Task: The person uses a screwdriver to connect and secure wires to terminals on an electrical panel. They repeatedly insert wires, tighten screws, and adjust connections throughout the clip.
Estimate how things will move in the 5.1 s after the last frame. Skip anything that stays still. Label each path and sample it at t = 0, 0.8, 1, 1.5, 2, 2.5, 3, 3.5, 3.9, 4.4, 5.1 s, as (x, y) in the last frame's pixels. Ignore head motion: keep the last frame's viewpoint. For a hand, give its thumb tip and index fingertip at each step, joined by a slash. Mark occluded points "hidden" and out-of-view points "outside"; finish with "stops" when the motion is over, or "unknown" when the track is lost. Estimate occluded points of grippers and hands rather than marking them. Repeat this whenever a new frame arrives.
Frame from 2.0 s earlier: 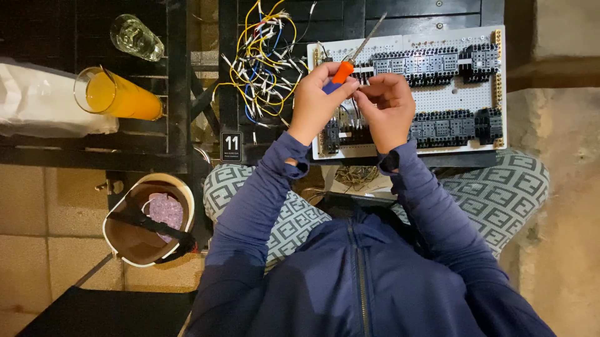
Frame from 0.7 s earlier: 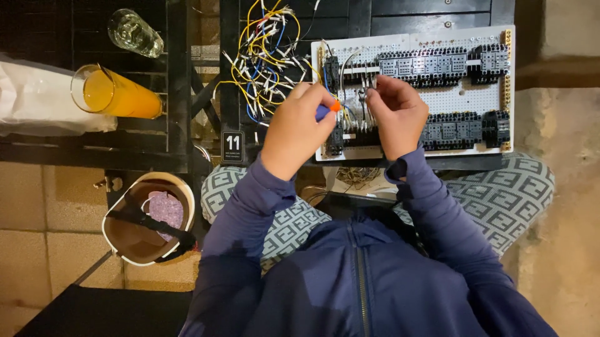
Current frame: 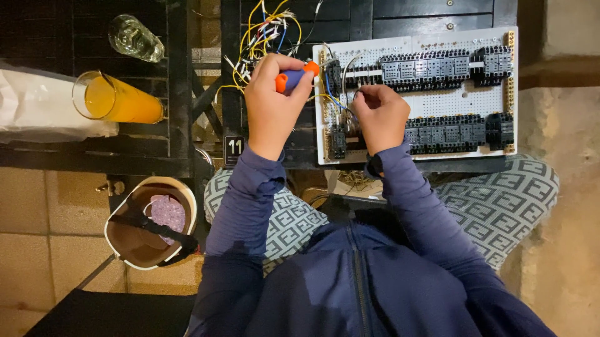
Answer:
orange and blue screwdriver: (309, 70) (347, 61) (358, 49) (373, 61) (376, 50) (357, 72) (341, 91) (350, 123) (343, 103) (346, 112) (344, 112)
short black wire: hidden hidden hidden hidden hidden hidden (369, 98) (376, 102) (369, 108) (373, 115) (369, 112)
short red wire: (360, 92) (363, 94) (362, 95) (364, 95) (366, 94) (368, 94) (371, 95) stops
left hand: (307, 75)/(299, 72) (358, 67)/(359, 37) (369, 58)/(375, 27) (372, 66)/(394, 35) (369, 74)/(403, 46) (366, 59)/(399, 31) (331, 76)/(321, 70) (338, 132)/(349, 112) (348, 110)/(341, 100) (351, 117)/(349, 111) (350, 118)/(345, 109)
right hand: (360, 95)/(361, 91) (366, 99)/(367, 93) (364, 99)/(366, 96) (364, 102)/(366, 108) (370, 98)/(368, 102) (370, 98)/(370, 89) (373, 91)/(377, 84) (382, 86)/(389, 58) (375, 92)/(395, 61) (385, 118)/(382, 111) (378, 117)/(381, 113)

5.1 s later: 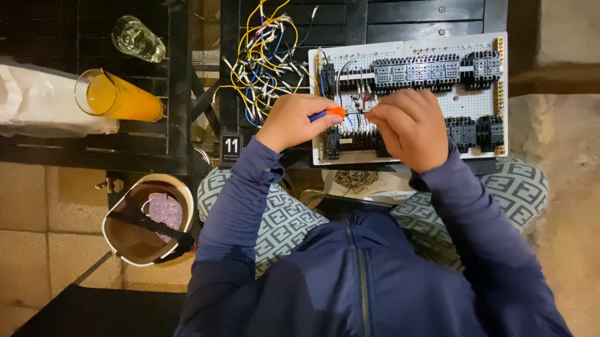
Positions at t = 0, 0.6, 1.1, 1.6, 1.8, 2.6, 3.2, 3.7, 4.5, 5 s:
orange and blue screwdriver: (337, 112) (341, 124) (342, 121) (339, 118) (339, 117) (338, 120) (344, 114) (349, 116) (346, 100) (354, 115)
left hand: (341, 118)/(338, 110) (345, 132)/(346, 121) (346, 129)/(347, 119) (344, 125)/(342, 117) (343, 125)/(342, 116) (342, 128)/(342, 118) (348, 120)/(355, 106) (351, 122)/(361, 106) (364, 112)/(361, 92) (362, 112)/(368, 103)
right hand: (368, 117)/(371, 114) (377, 108)/(377, 111) (380, 110)/(370, 114) (371, 123)/(365, 130) (368, 141)/(367, 136) (367, 122)/(366, 121) (374, 103)/(376, 96) (373, 106)/(371, 104) stops

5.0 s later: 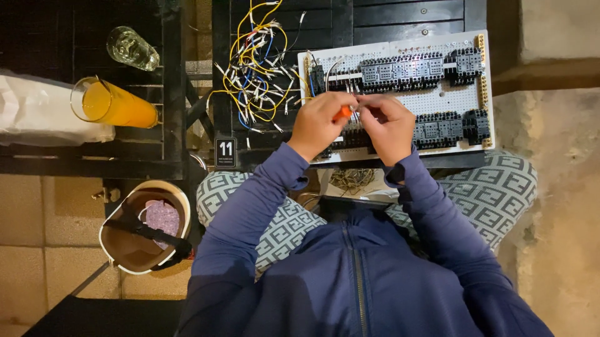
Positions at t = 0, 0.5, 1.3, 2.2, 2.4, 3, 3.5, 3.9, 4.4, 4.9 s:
orange and blue screwdriver: (344, 112) (325, 92) (320, 76) (305, 69) (306, 71) (310, 69) (317, 65) (331, 53) (357, 57) (345, 58)
short black wire: (356, 101) (352, 101) (347, 97) (345, 100) (345, 101) (342, 103) (341, 102) (341, 102) hidden hidden
left hand: (351, 109)/(357, 101) (341, 98)/(336, 83) (345, 88)/(332, 72) (306, 87)/(308, 53) (302, 88)/(308, 59) (308, 78)/(299, 61) (329, 68)/(328, 41) (342, 61)/(347, 30) (353, 68)/(379, 35) (362, 49)/(354, 28)
right hand: (361, 104)/(359, 100) (357, 102)/(363, 95) (351, 102)/(354, 97) (348, 91)/(348, 104) (347, 93)/(349, 102) (346, 91)/(350, 103) (344, 94)/(349, 106) (345, 95)/(347, 107) (343, 94)/(355, 110) (344, 95)/(349, 108)

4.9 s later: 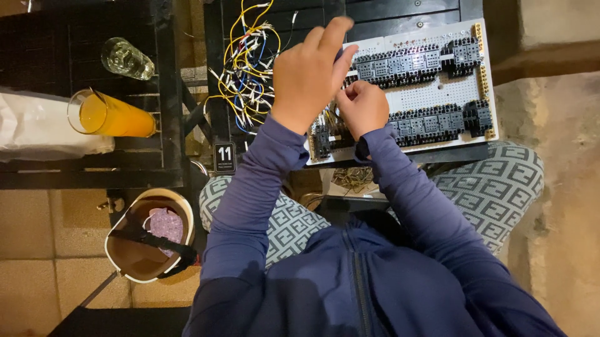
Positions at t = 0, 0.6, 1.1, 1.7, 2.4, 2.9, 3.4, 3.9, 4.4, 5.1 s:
orange and blue screwdriver: (338, 56) (339, 62) (339, 68) (343, 58) (338, 46) (275, 195) (244, 266) (253, 275) (246, 271) (229, 58)
left hand: (355, 46)/(345, 25) (354, 49)/(352, 17) (369, 51)/(348, 41) (361, 53)/(356, 14) (343, 52)/(349, 13) (334, 67)/(367, 38) (260, 213)/(254, 217) (288, 186)/(283, 184) (273, 152)/(263, 144) (207, 61)/(215, 59)
right hand: (341, 93)/(346, 106) (340, 91)/(346, 104) (339, 88)/(350, 106) (339, 94)/(343, 101) (339, 90)/(347, 96) (341, 88)/(349, 90) (375, 98)/(375, 95) (349, 110)/(348, 101) (340, 107)/(344, 106) (334, 112)/(341, 117)

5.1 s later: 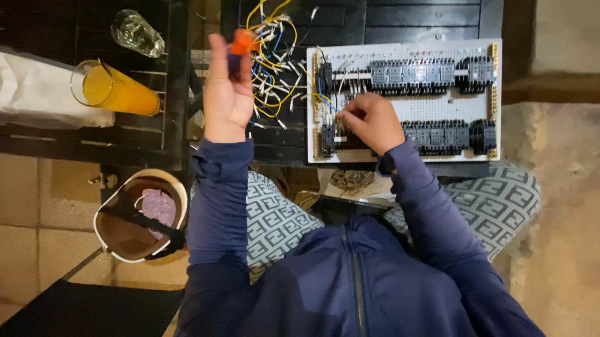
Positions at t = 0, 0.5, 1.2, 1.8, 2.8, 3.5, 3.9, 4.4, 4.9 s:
orange and blue screwdriver: (242, 45) (308, 125) (325, 130) (326, 130) (325, 118) (338, 120) (347, 119) (346, 120) (355, 117)
short blue wire: (335, 110) (369, 85) (361, 121) (355, 115) (359, 114) (353, 115) (357, 118) stops
left hand: (220, 45)/(228, 44) (321, 129)/(328, 114) (336, 130)/(341, 119) (333, 134)/(339, 124) (342, 116)/(343, 112) (342, 123)/(345, 119) (344, 123)/(352, 116) (358, 122)/(350, 117) (354, 122)/(355, 114)
right hand: (340, 113)/(347, 118) (373, 76)/(365, 78) (368, 120)/(366, 115) (359, 108)/(353, 105) (368, 126)/(373, 115) (359, 117)/(353, 95) (366, 123)/(384, 97) (359, 118)/(365, 91) (356, 125)/(376, 84)

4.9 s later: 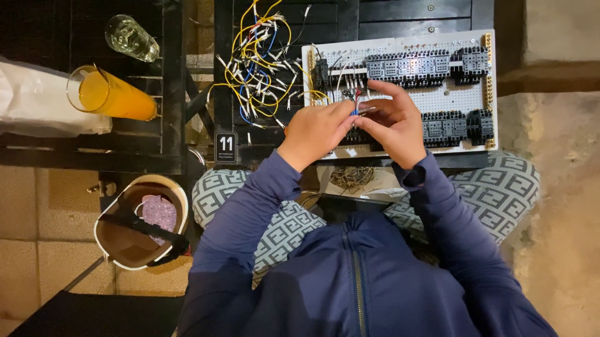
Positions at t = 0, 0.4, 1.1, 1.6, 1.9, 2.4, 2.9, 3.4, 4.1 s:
orange and blue screwdriver: (352, 113) (339, 119) (321, 109) (309, 101) (320, 92) (326, 81) (331, 81) (331, 82) (289, 111)
short blue wire: (355, 110) (352, 113) (350, 103) (351, 101) (345, 96) (346, 92) (350, 89) (350, 86) (342, 90)
left hand: (352, 117)/(352, 110) (343, 122)/(345, 120) (336, 117)/(340, 114) (331, 94)/(330, 87) (343, 85)/(343, 81) (347, 79)/(345, 77) (350, 76)/(351, 75) (349, 73)/(349, 71) (296, 114)/(290, 81)
right hand: (354, 121)/(371, 79) (354, 119)/(361, 91) (349, 108)/(359, 92) (352, 104)/(357, 101) (346, 101)/(352, 95) (347, 95)/(351, 90) (351, 92)/(361, 80) (351, 90)/(356, 81) (352, 83)/(359, 69)

